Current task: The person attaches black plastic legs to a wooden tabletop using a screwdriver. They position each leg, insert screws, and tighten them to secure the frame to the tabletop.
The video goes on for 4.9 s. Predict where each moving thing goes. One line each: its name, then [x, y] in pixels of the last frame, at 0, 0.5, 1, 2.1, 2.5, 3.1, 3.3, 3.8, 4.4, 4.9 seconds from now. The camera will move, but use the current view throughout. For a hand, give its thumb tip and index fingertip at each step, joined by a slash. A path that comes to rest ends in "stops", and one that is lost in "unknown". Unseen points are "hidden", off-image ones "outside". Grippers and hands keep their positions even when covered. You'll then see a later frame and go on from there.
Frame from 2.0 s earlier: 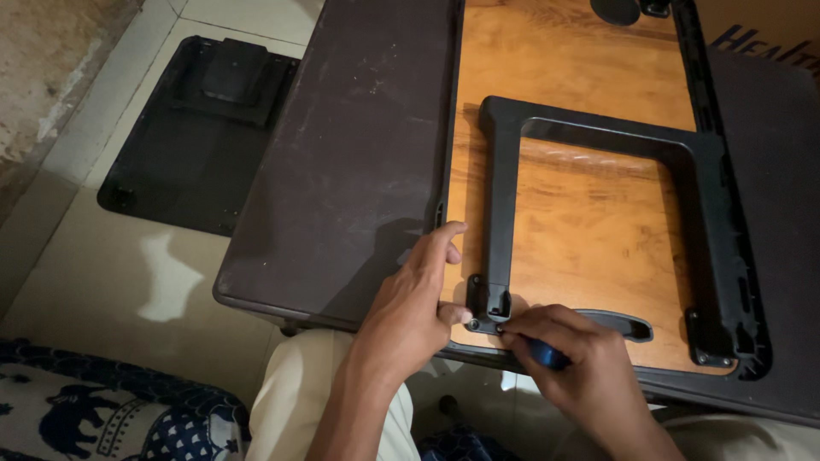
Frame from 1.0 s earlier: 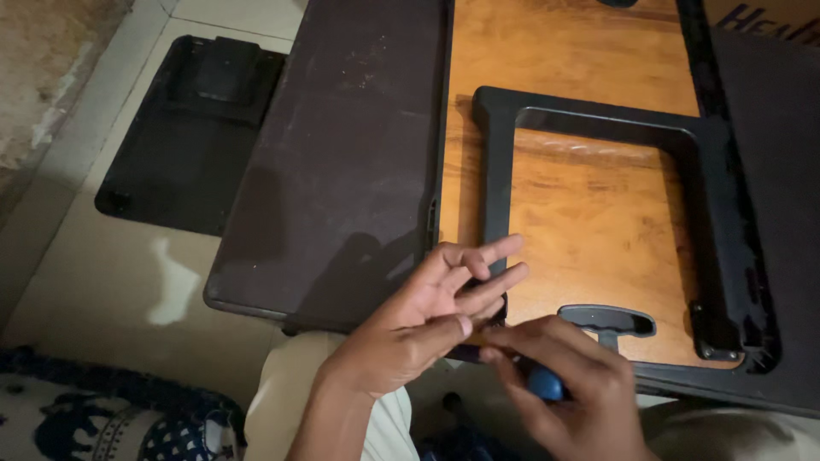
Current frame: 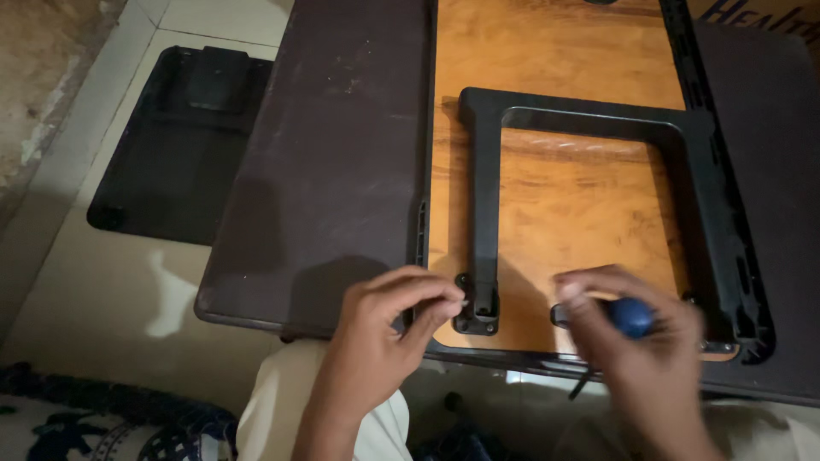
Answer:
blue-handled screwdriver: [621, 325] [673, 328] stops
small metal screw: [463, 302] [461, 323] [459, 323] stops
left hand: [460, 310]/[461, 299] [448, 320]/[456, 317] [449, 322]/[454, 313] [452, 330]/[453, 319] [456, 336]/[459, 320] [451, 331]/[455, 315] [448, 331]/[452, 313] [449, 331]/[451, 318] [457, 330]/[458, 315] [451, 315]/[450, 302]
right hand: [570, 290]/[561, 287] [622, 283]/[615, 281] [625, 285]/[616, 280] [624, 284]/[617, 278] [623, 284]/[616, 281] [622, 285]/[615, 282] [623, 286]/[615, 281] [622, 284]/[617, 279] [620, 287]/[614, 285] [620, 289]/[614, 286]

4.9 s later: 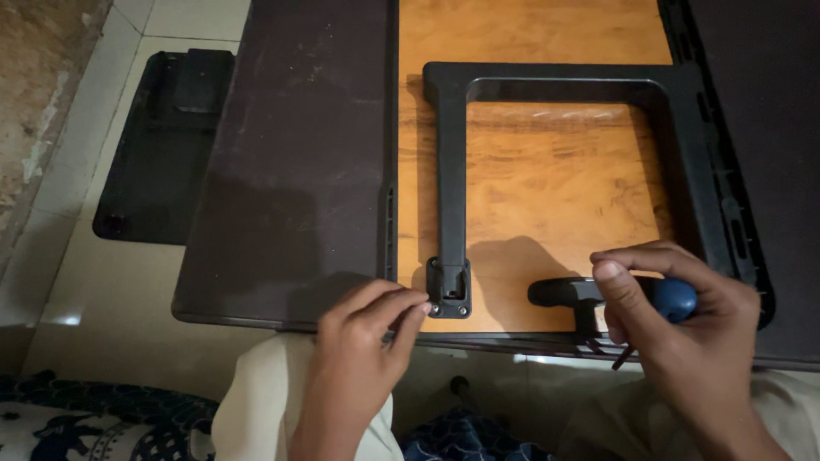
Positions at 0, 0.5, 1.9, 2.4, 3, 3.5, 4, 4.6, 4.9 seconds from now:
blue-handled screwdriver: [662, 306] [658, 301] [630, 340] [629, 330] [568, 320] [555, 320] [555, 321] [504, 351] [508, 361]
left hand: [427, 307]/[425, 293] [421, 323]/[434, 308] [445, 322]/[397, 284] [457, 319]/[398, 278] [457, 318]/[395, 265] [459, 316]/[396, 264] [457, 317]/[397, 263] [447, 315]/[398, 269] [435, 308]/[402, 272]
right hand: [605, 266]/[599, 263] [600, 264]/[596, 261] [735, 298]/[761, 227] [697, 289]/[737, 217] [617, 288]/[647, 213] [598, 286]/[628, 212] [592, 287]/[622, 214] [518, 331]/[494, 263] [520, 342]/[493, 286]

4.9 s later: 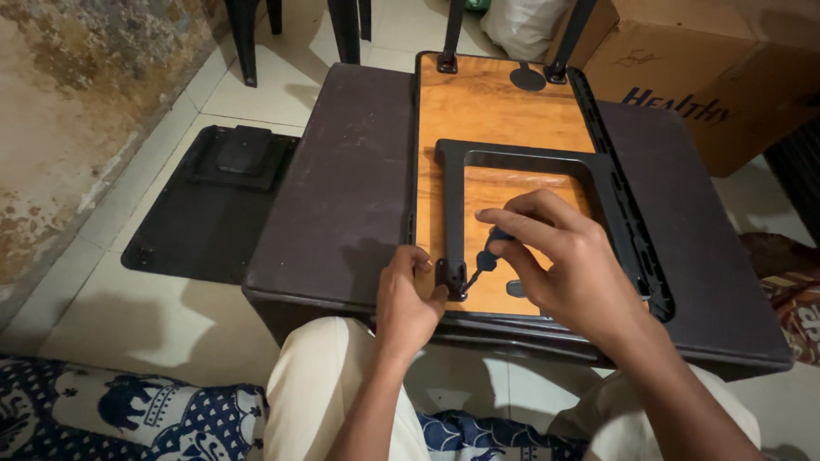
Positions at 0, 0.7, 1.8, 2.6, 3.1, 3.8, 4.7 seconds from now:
left hand: [442, 288]/[423, 260] [490, 268]/[479, 247] [491, 258]/[489, 247] [494, 273]/[486, 247] [498, 277]/[489, 249] [499, 277]/[492, 252] [480, 266]/[474, 243]
right hand: [494, 251]/[481, 217] [479, 245]/[500, 206] [497, 243]/[499, 210] [495, 259]/[493, 220] [502, 260]/[488, 245] [514, 254]/[523, 246] [503, 256]/[489, 243]

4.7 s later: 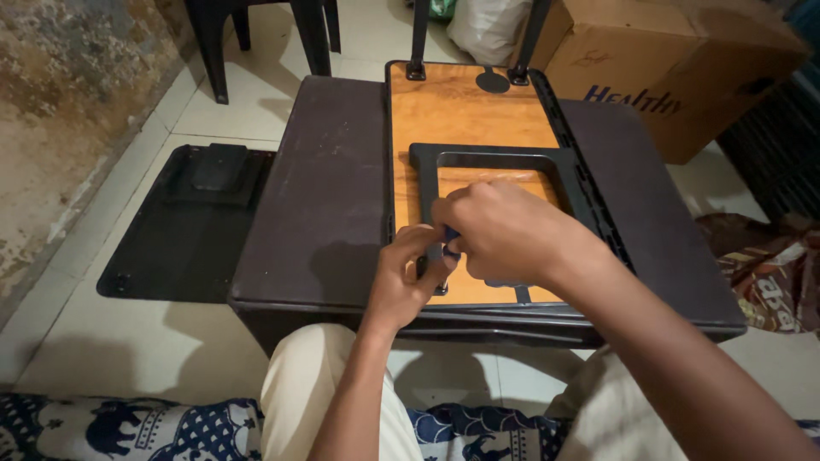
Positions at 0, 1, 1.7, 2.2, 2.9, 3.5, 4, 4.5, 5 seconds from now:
blue-handled screwdriver: [452, 246] [454, 251] [462, 242] [459, 241] [477, 215] [459, 251] [444, 257] stops
left hand: [453, 262]/[447, 241] [464, 262]/[454, 244] [472, 262]/[460, 244] [462, 259]/[456, 244] [418, 280]/[405, 267] [419, 278]/[407, 262] [419, 265]/[422, 254] [433, 274]/[434, 261] [434, 274]/[435, 263]
right hand: [472, 250]/[459, 239] [464, 253]/[470, 238] [477, 255]/[466, 235] [473, 248]/[457, 240] [490, 216]/[487, 190] [468, 251]/[465, 231] [452, 255]/[450, 241] [447, 251]/[446, 237] [447, 250]/[442, 236]

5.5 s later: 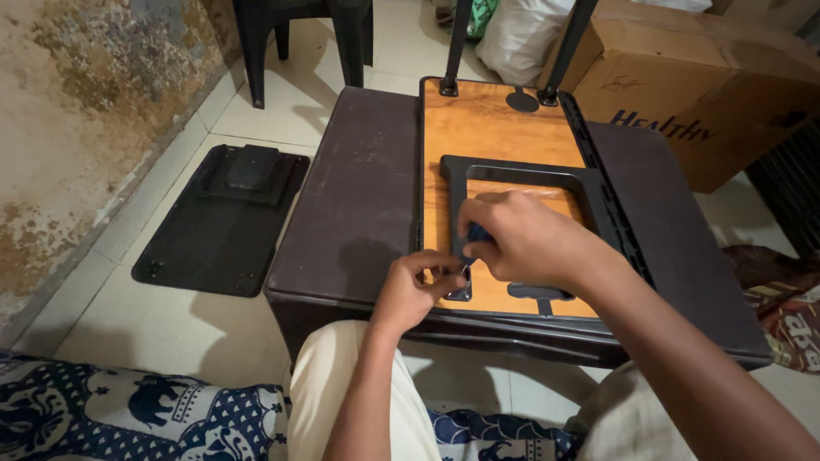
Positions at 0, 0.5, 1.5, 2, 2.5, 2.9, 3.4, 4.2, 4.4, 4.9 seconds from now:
left hand: [464, 280]/[461, 266] [465, 276]/[461, 266] [461, 270]/[462, 262] [468, 263]/[461, 259] [469, 263]/[463, 258] [462, 265]/[463, 254] [466, 265]/[462, 243] [474, 265]/[463, 247] stops
right hand: [475, 254]/[473, 238] [468, 247]/[477, 228] [456, 249]/[464, 224] [468, 245]/[462, 235] [474, 260]/[463, 241] [479, 254]/[457, 236] [479, 250]/[461, 237] [491, 236]/[461, 229] [472, 239]/[450, 226] [463, 238]/[455, 229]

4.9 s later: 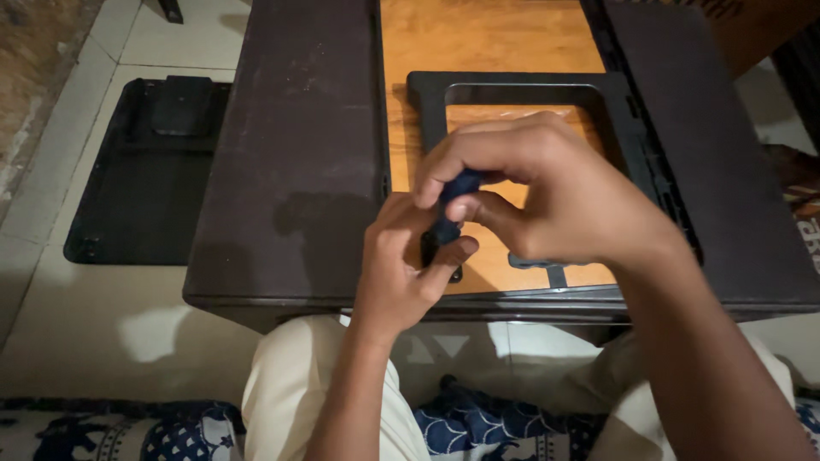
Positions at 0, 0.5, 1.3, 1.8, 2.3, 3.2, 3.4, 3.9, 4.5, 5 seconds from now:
blue-handled screwdriver: [447, 223] [453, 230] [450, 230] [446, 241] [436, 222] [441, 225] [440, 227] [454, 230] [449, 224] [441, 228]
small metal screw: hidden hidden hidden [424, 305] [418, 311] [423, 324] [422, 320] [431, 308] [431, 313] [425, 316]
left hand: [477, 243]/[459, 213] [481, 249]/[459, 222] [474, 249]/[455, 227] [384, 212]/[414, 188] [446, 238]/[436, 216] [425, 226]/[431, 210] [431, 233]/[430, 209] [442, 244]/[440, 219] [456, 247]/[440, 213] [444, 235]/[435, 211]
right hand: [452, 214]/[438, 202] [462, 214]/[434, 196] [461, 231]/[443, 194] [466, 222]/[428, 202] [450, 210]/[421, 178] [451, 222]/[448, 198] [484, 230]/[434, 225] [472, 232]/[472, 211] [484, 240]/[457, 224] [468, 248]/[433, 225]

